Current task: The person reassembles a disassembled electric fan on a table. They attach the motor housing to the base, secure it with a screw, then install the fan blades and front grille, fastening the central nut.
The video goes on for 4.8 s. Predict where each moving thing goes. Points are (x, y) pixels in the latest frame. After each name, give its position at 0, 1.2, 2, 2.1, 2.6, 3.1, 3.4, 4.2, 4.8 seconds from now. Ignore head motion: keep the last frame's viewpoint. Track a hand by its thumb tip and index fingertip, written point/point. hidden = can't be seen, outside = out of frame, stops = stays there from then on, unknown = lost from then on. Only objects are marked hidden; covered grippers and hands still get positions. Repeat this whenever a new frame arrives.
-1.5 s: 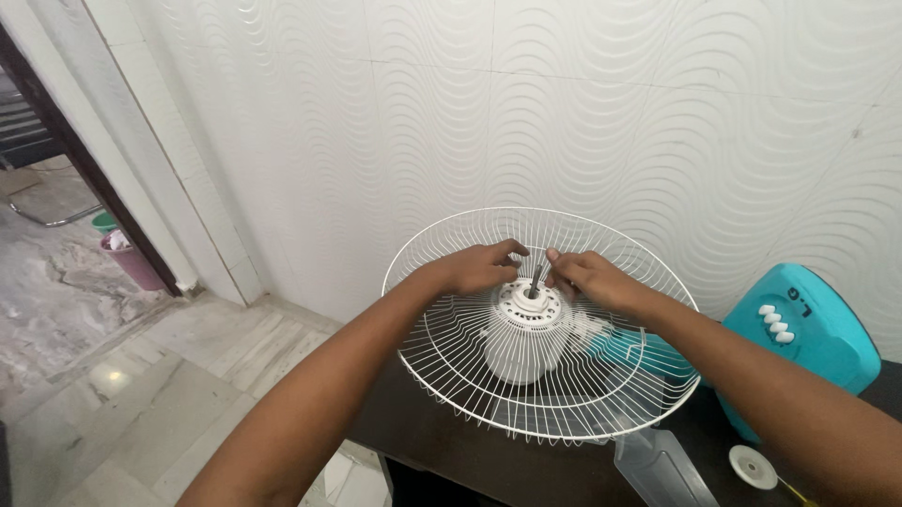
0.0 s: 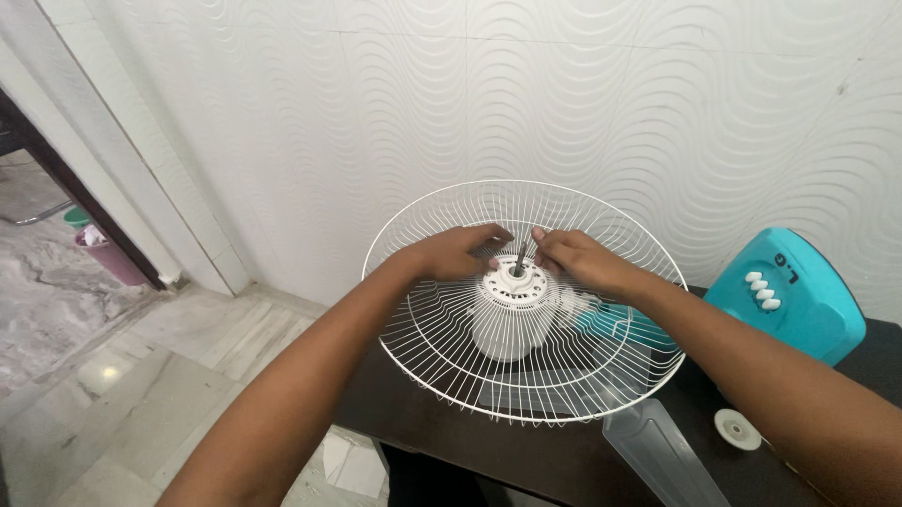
left hand: (508, 271)/(511, 232) (502, 287)/(513, 226) (509, 290)/(502, 210) (517, 299)/(503, 207) (489, 288)/(502, 205) (520, 299)/(497, 204) (517, 296)/(497, 202) (505, 285)/(496, 210) (514, 304)/(509, 219)
right hand: (533, 229)/(537, 271) (531, 235)/(535, 271) (524, 242)/(516, 263) (521, 250)/(503, 263) (527, 238)/(526, 269) (514, 253)/(494, 269) (513, 249)/(492, 267) (525, 242)/(523, 272) (529, 232)/(528, 275)

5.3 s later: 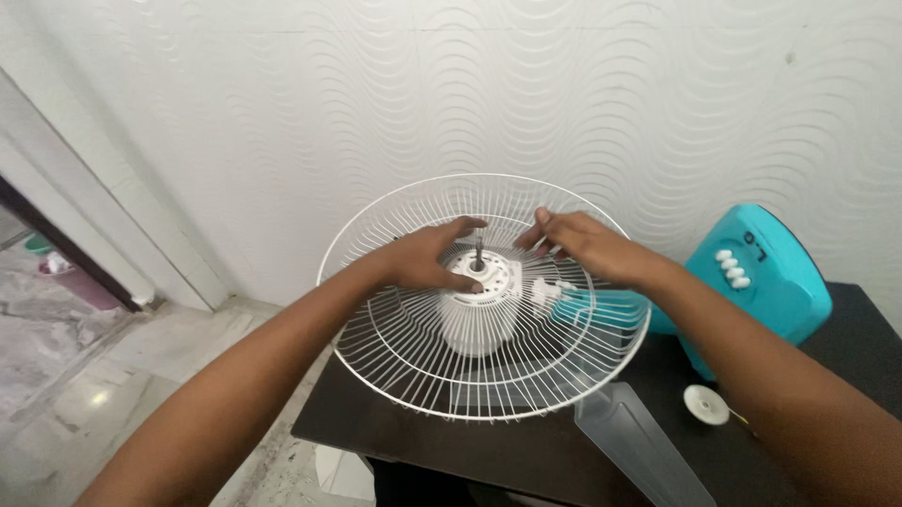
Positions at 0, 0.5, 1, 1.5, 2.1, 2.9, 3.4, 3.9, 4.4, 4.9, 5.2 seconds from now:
translucent three-blade fan propeller: (585, 380) (585, 380) (585, 380) (585, 380) (585, 380) (594, 386) (791, 331) (488, 205) (489, 215) (487, 220) (483, 239)
round white blade cap nut: (706, 406) (696, 411) (705, 369) (495, 221) (503, 202) hidden hidden hidden hidden hidden hidden
left hand: (477, 297)/(481, 223) (464, 306)/(471, 248) (436, 302)/(445, 249) (463, 305)/(471, 239) (464, 312)/(471, 245) (473, 299)/(478, 254) (465, 259)/(475, 204) (422, 210)/(426, 199) (403, 245)/(417, 219) (348, 205)/(374, 199) (321, 190)/(371, 198)
right hand: (542, 211)/(525, 253) (687, 424)/(676, 388) (694, 389)/(680, 354) (497, 219)/(499, 222) (514, 195)/(514, 200) (627, 415)/(641, 419) (851, 314)/(861, 317) (560, 197)/(562, 214) (554, 212)/(547, 224) (541, 227)/(540, 232) (534, 251)/(507, 220)

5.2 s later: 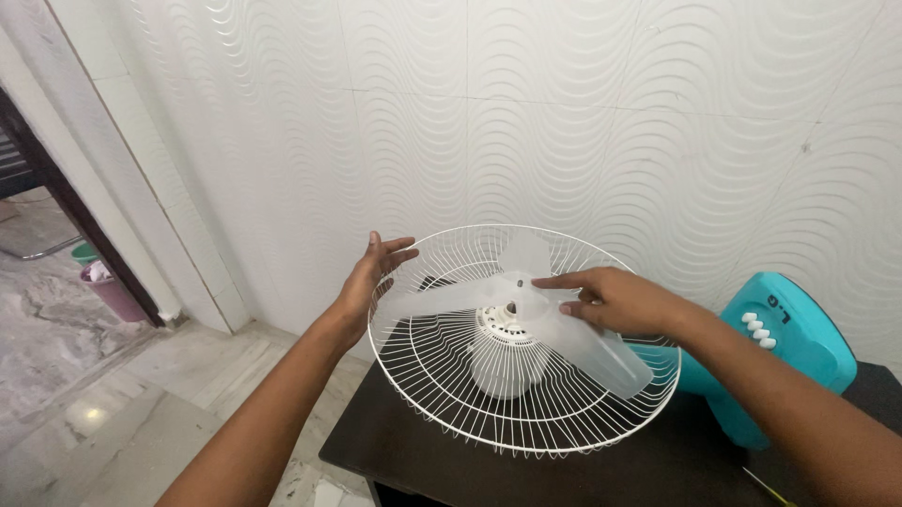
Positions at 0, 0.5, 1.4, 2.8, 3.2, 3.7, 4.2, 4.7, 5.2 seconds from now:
round white blade cap nut: hidden (579, 373) (530, 283) (524, 291) stops
left hand: (373, 232)/(412, 241) (361, 226)/(410, 237) (443, 294)/(435, 260) (492, 306)/(464, 280) (529, 344)/(535, 289) (529, 344)/(535, 290) (526, 340)/(534, 226) stops
right hand: (566, 307)/(541, 274) (533, 374)/(535, 360) (527, 291)/(524, 272) (540, 296)/(517, 281) (521, 298)/(547, 285) (528, 296)/(531, 283) (532, 302)/(513, 283) (527, 296)/(526, 278) (523, 300)/(533, 277)

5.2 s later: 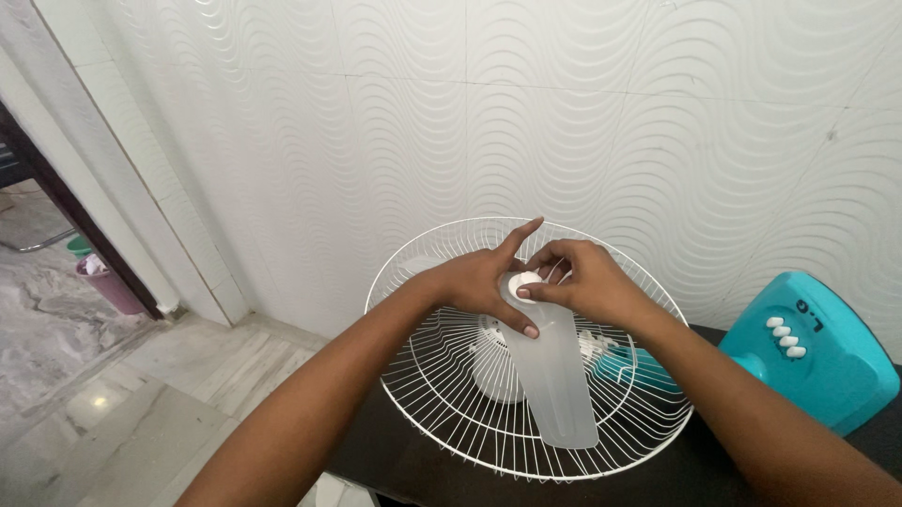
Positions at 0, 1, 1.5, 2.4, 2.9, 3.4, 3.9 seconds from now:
right hand: (527, 296)/(538, 272) (528, 284)/(543, 273) (531, 294)/(539, 280) (520, 302)/(547, 287) (524, 297)/(536, 280) (523, 300)/(512, 283) (523, 298)/(531, 287)

